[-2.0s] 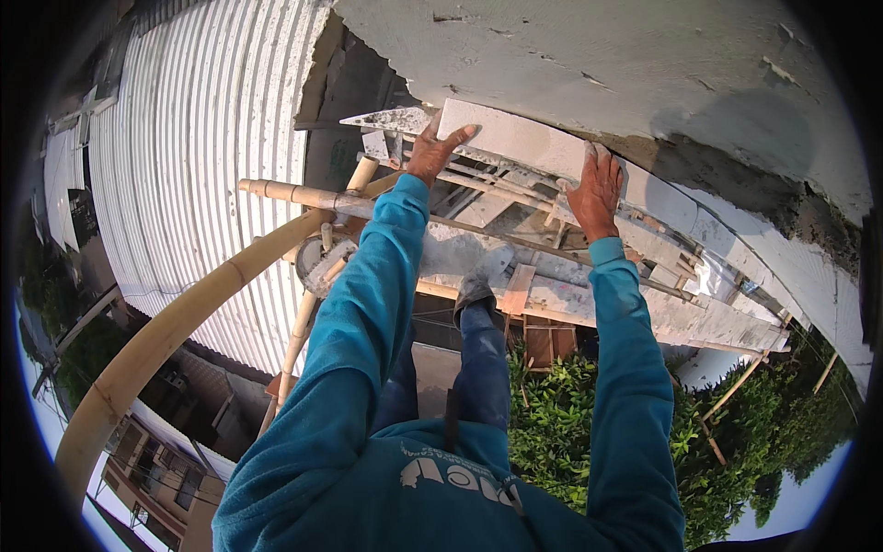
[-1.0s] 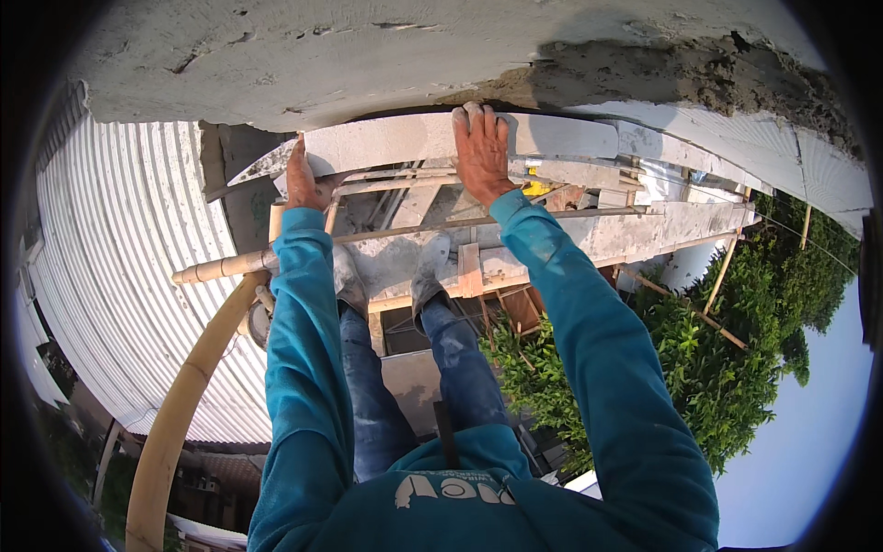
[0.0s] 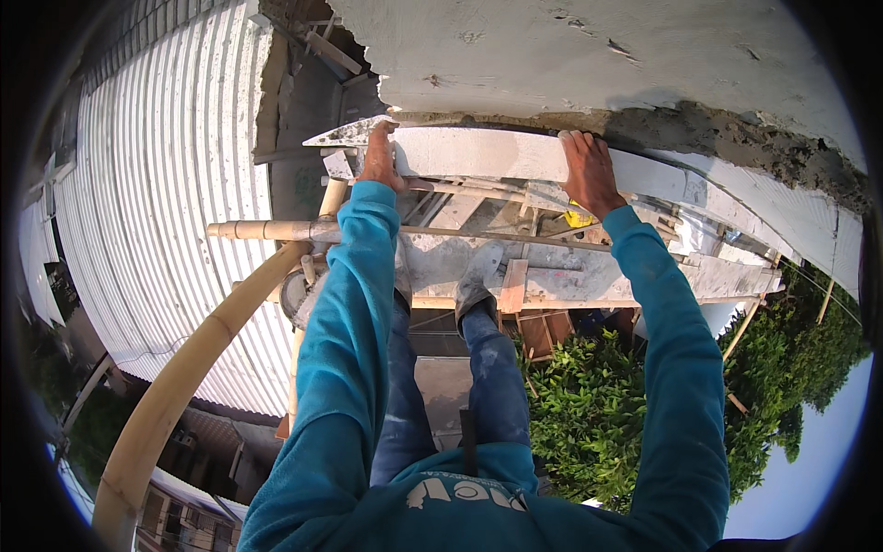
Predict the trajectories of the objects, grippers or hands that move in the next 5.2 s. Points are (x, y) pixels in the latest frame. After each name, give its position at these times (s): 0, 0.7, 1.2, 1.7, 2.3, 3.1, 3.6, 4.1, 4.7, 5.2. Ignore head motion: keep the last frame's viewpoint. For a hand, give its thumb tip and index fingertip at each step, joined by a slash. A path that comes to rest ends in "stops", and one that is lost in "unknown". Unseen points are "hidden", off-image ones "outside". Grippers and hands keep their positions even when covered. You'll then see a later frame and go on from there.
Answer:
white aerated concrete block: (508, 155) (434, 198) (362, 249) (463, 282) (530, 274) (506, 274) (567, 294) (580, 315) (588, 293) (582, 298)
metal claw hammer with red marks: (559, 270) (559, 270) (559, 270) (559, 270) (559, 270) (557, 272) (583, 305) (618, 337) (651, 323) (652, 315)
left hand: (392, 120)/(404, 128) (248, 228)/(282, 219) (119, 359)/(143, 340) (410, 323)/(337, 274) (545, 315)/(529, 254) (537, 308)/(484, 253) (565, 341)/(533, 288) (575, 320)/(555, 270) (594, 252)/(567, 226) (587, 260)/(568, 231)
right hand: (569, 170)/(562, 137) (494, 211)/(472, 170) (358, 277)/(350, 252) (474, 312)/(495, 288) (501, 304)/(532, 300) (529, 262)/(534, 277) (553, 315)/(549, 317) (573, 353)/(571, 341) (610, 367)/(619, 356) (621, 363)/(631, 353)

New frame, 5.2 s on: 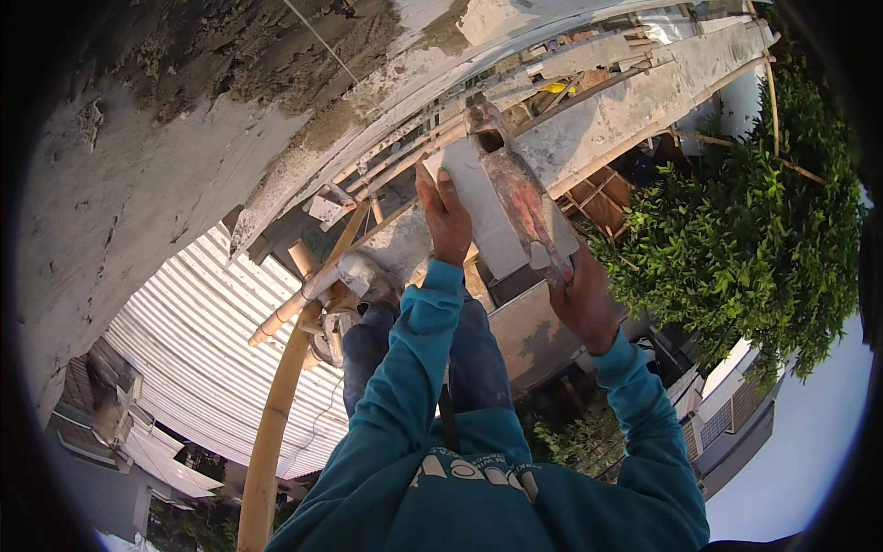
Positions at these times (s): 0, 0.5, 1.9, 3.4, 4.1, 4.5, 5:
white aerated concrete block: (484, 214) (485, 212) (476, 219) (462, 216) (455, 232) (467, 241) (458, 241)
metal claw hammer with red marks: (521, 200) (529, 219) (504, 332) (520, 369) (537, 320) (552, 305) (533, 289)
left hand: (447, 180)/(422, 164) (449, 181)/(421, 165) (433, 183)/(408, 177) (416, 179)/(387, 171) (425, 199)/(389, 199) (433, 205)/(390, 201) (420, 203)/(383, 203)
right hand: (552, 267)/(557, 249) (554, 284)/(560, 266) (537, 337)/(547, 322) (534, 364)/(540, 351) (535, 330)/(538, 317) (536, 312)/(541, 304) (530, 308)/(537, 298)

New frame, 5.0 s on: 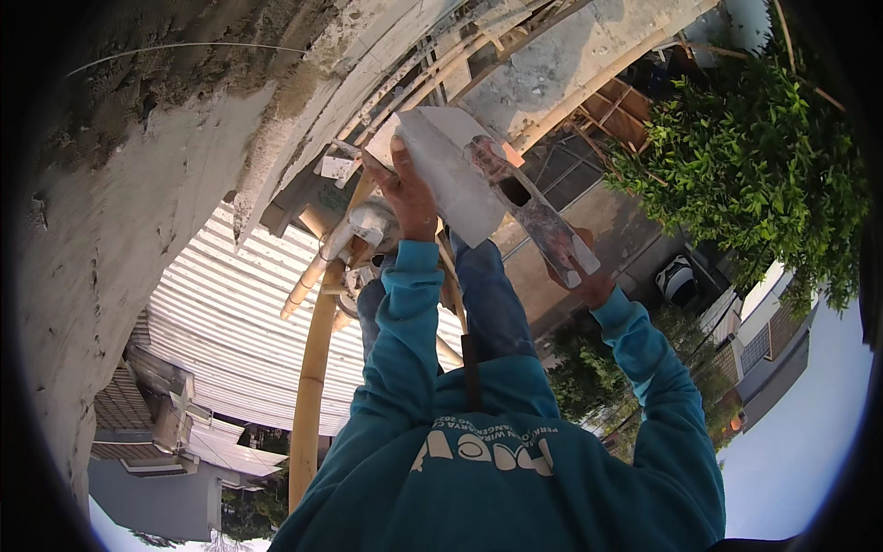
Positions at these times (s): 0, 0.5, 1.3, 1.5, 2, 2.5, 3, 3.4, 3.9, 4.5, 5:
metal claw hammer with red marks: (535, 218) (530, 134) (457, 115) (525, 157) (469, 151) (492, 163) (505, 173) (497, 160) (530, 161) (562, 182) (534, 149)
left hand: (395, 144)/(364, 151) (376, 148)/(353, 154) (366, 153)/(345, 158) (371, 151)/(347, 156) (374, 146)/(347, 155) (376, 144)/(355, 148) (387, 132)/(362, 142) (387, 122)/(359, 132) (380, 121)/(355, 133) (387, 125)/(360, 135) (405, 143)/(354, 150)
right hand: (540, 239)/(546, 226) (528, 204)/(544, 186) (486, 150)/(484, 128) (488, 157)/(489, 136) (498, 170)/(501, 153) (515, 190)/(518, 176) (526, 196)/(531, 179) (531, 185)/(535, 165) (551, 203)/(557, 196) (536, 213)/(542, 201) (530, 189)/(540, 188)

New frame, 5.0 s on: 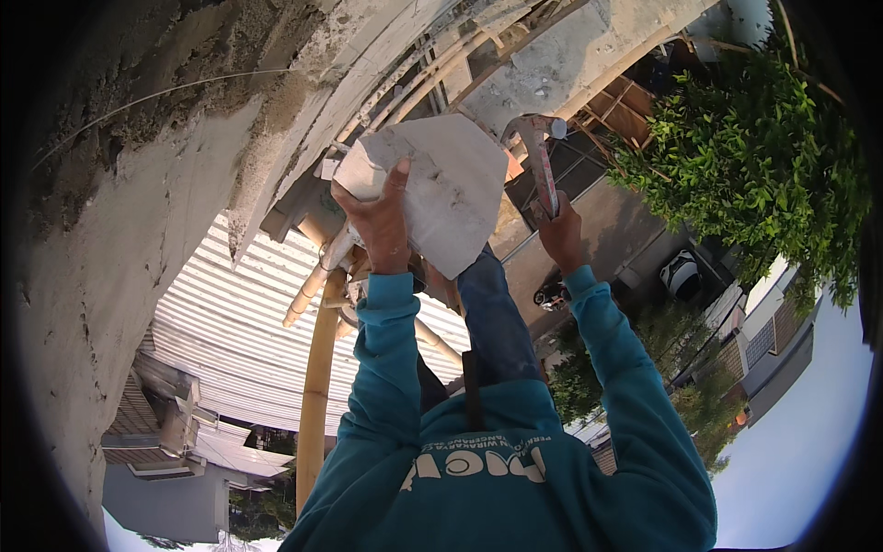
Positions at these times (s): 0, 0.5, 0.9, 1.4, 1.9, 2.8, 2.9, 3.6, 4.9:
white aerated concrete block: (439, 186) (421, 192) (415, 200) (408, 228) (391, 246) (296, 201) (294, 194) (291, 156) (299, 77)
metal claw hammer with red marks: (541, 163) (545, 114) (541, 103) (523, 103) stops
left hand: (400, 162)/(347, 169) (337, 237)/(317, 233) (318, 268)/(322, 263) (345, 261)/(335, 250) (309, 335)/(317, 319) (272, 305)/(273, 293) (271, 301)/(271, 289) (267, 294)/(261, 286) (231, 220)/(230, 206)
right hand: (536, 202)/(546, 201) (532, 125)/(533, 134) (527, 128)/(534, 132) (499, 159)/(485, 158) (453, 161)/(486, 156) (317, 95)/(329, 83) (299, 101)/(327, 83) (352, 32)/(345, 25) outside

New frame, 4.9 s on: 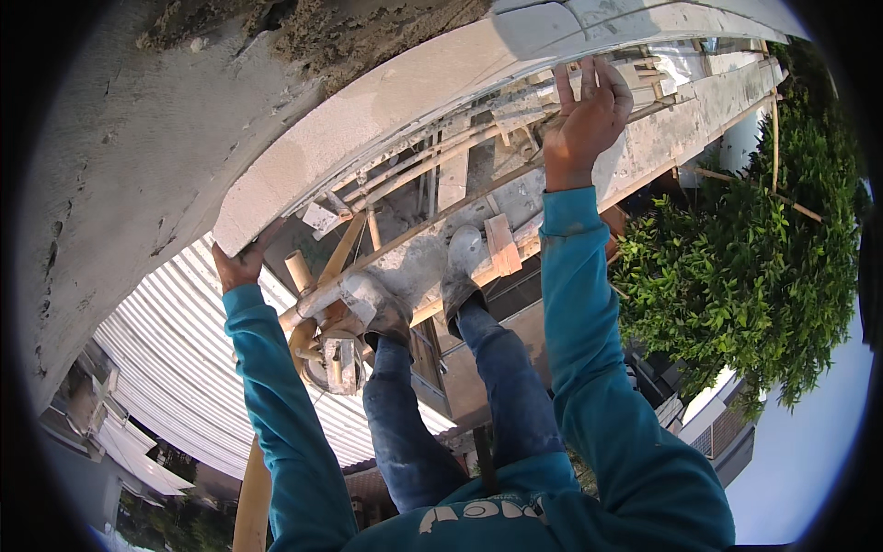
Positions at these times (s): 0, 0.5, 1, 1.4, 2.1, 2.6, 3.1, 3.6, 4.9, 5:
white aerated concrete block: (379, 108) (376, 107) (362, 121) (371, 115) (376, 109) (376, 109) (376, 109) (376, 109) (386, 111) (389, 109)
left hand: (250, 224)/(248, 208) (224, 221)/(238, 202) (231, 233)/(251, 207) (243, 233)/(265, 203) (342, 308)/(366, 288) (382, 334)/(399, 317) (387, 332)/(402, 313) (402, 319)/(407, 305) (248, 219)/(249, 217) (248, 219)/(251, 221)
right hand: (586, 80)/(592, 71) (523, 69)/(491, 71) (465, 159)/(447, 162) (401, 126)/(386, 110) (401, 127)/(395, 131) (441, 150)/(430, 156) (419, 139)/(416, 145) (421, 120)/(429, 126) (481, 202)/(485, 186) (483, 192)/(488, 173)

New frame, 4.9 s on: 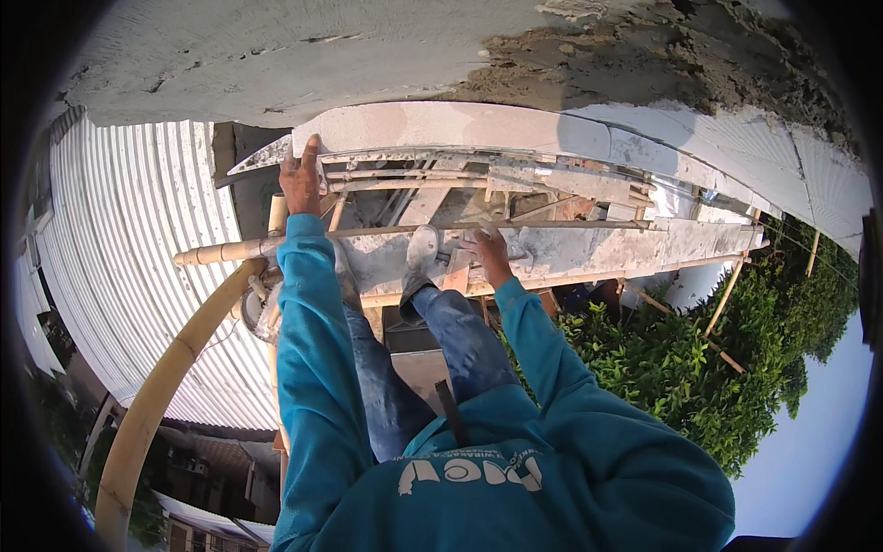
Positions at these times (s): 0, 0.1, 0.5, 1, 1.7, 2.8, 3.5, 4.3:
white aerated concrete block: (444, 127) (447, 127) (443, 126) (425, 124) (445, 97) (300, 281) (334, 363) (364, 349)
left hand: (315, 140)/(302, 139) (313, 140)/(299, 143) (311, 140)/(295, 154) (315, 144)/(300, 151) (311, 130)/(324, 129) (168, 370)/(175, 342) (289, 435)/(266, 448) (325, 396)/(309, 424)
right hand: (474, 230)/(480, 220) (481, 223)/(488, 212) (511, 202)/(516, 192) (459, 147)/(479, 107) (491, 138)/(493, 95) (330, 280)/(291, 244) (352, 326)/(326, 314) (309, 284)/(296, 277)

